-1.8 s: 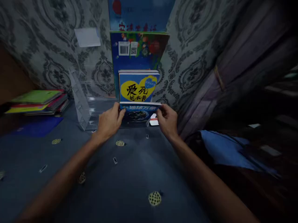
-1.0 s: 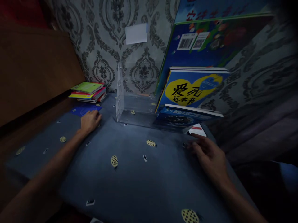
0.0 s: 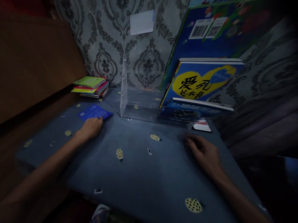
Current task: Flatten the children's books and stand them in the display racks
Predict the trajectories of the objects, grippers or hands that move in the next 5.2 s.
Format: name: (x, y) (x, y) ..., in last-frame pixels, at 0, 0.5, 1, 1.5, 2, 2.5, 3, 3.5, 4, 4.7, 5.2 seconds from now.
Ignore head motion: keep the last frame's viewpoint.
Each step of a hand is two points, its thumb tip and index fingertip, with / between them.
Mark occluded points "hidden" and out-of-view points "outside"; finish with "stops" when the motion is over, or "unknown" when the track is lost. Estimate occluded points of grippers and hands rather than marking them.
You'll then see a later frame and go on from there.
thin royal blue booklet: (95, 114) (102, 123) (105, 126) (134, 140) (139, 140) (156, 148) (160, 149) (158, 149) (158, 150) (152, 149) (156, 152)
left hand: (99, 122)/(102, 120) (101, 115)/(100, 115) (100, 117)/(93, 116) (123, 135)/(118, 129) (130, 133)/(125, 126) (141, 139)/(142, 136) (143, 150)/(146, 144) (142, 150)/(146, 145) (155, 154)/(158, 149) (134, 136)/(141, 132) (132, 136)/(140, 130)
right hand: (187, 140)/(184, 136) (187, 140)/(183, 138) (187, 141)/(182, 139) (183, 142)/(176, 141) (169, 151)/(162, 147) (166, 152)/(161, 147) (150, 151)/(143, 137) (149, 152)/(149, 136) (167, 155)/(168, 140) (166, 154)/(166, 142) (133, 155)/(128, 146)

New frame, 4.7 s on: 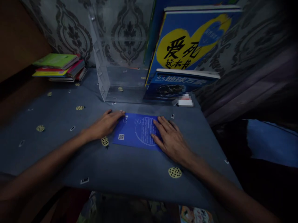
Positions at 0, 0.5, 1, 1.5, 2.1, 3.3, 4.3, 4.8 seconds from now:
thin royal blue booklet: (137, 131) (142, 133) (140, 131) (144, 131) (142, 134) (141, 148) (143, 124) (144, 139)
left hand: (118, 120)/(126, 115) (117, 121)/(125, 113) (117, 120)/(126, 115) (145, 128)/(149, 123) (158, 168)/(172, 163) (119, 148)/(136, 139) (133, 123)/(135, 120) (128, 126)/(130, 118)
right hand: (152, 133)/(152, 121) (119, 139)/(114, 131) (136, 144)/(130, 132) (168, 119)/(159, 109) (159, 125)/(155, 114) (146, 191)/(140, 170) (157, 139)/(162, 140) (156, 141)/(156, 134)

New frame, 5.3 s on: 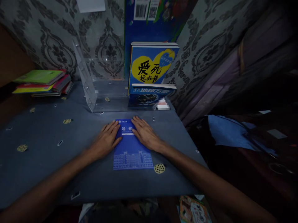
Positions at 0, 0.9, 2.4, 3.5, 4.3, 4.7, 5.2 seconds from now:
thin royal blue booklet: (132, 143) (131, 144) (149, 97) (145, 91) (147, 88) (147, 89) (145, 91)
left hand: (121, 137)/(121, 125) (120, 127)/(120, 118) (138, 100)/(139, 98) (130, 89)/(132, 91) (131, 86)/(132, 89) (131, 87)/(132, 90) (129, 90)/(130, 93)
right hand: (131, 130)/(129, 120) (139, 170)/(134, 147) (160, 102)/(159, 103) (157, 94)/(154, 93) (159, 89)/(155, 86) (160, 91)/(155, 89) (159, 93)/(158, 93)

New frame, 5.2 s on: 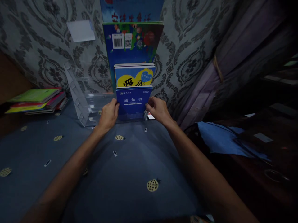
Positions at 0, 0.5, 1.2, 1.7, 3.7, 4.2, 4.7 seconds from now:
thin royal blue booklet: (133, 104) (133, 104) (134, 104) (134, 104) (135, 108) stops
left hand: (118, 104)/(119, 107) (117, 105)/(117, 106) (118, 105)/(118, 107) (118, 105)/(119, 107) (120, 107)/(120, 108) (120, 108)/(120, 109) (120, 111)/(120, 110)

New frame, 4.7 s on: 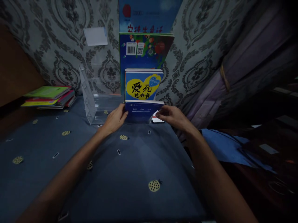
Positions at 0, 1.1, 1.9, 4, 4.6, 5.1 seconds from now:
lime green book: (47, 92) (43, 91) (42, 92) (60, 127) (72, 151) (95, 161)
left hand: (127, 112)/(127, 111) (60, 96)/(51, 99) (58, 98)/(51, 103) (60, 121)/(58, 118) (74, 140)/(76, 131) (98, 151)/(102, 137)
right hand: (156, 116)/(154, 113) (94, 184)/(86, 182) unknown

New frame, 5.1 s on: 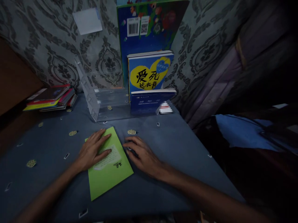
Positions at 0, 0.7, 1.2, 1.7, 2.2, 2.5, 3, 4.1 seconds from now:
lime green book: (107, 161) (143, 155) (140, 146) (144, 155) stops
left hand: (108, 149)/(110, 134) (131, 135)/(135, 132) (128, 134)/(132, 130) (130, 136)/(133, 133) (129, 136)/(132, 132) (130, 135)/(133, 132) (138, 135)/(147, 129) (164, 183)/(178, 178)
right hand: (127, 151)/(121, 147) (143, 138)/(137, 135) (147, 138)/(139, 134) (142, 142)/(134, 136) (141, 143)/(141, 126) (150, 129)/(144, 123) (151, 123)/(145, 121) (151, 126)/(146, 125)

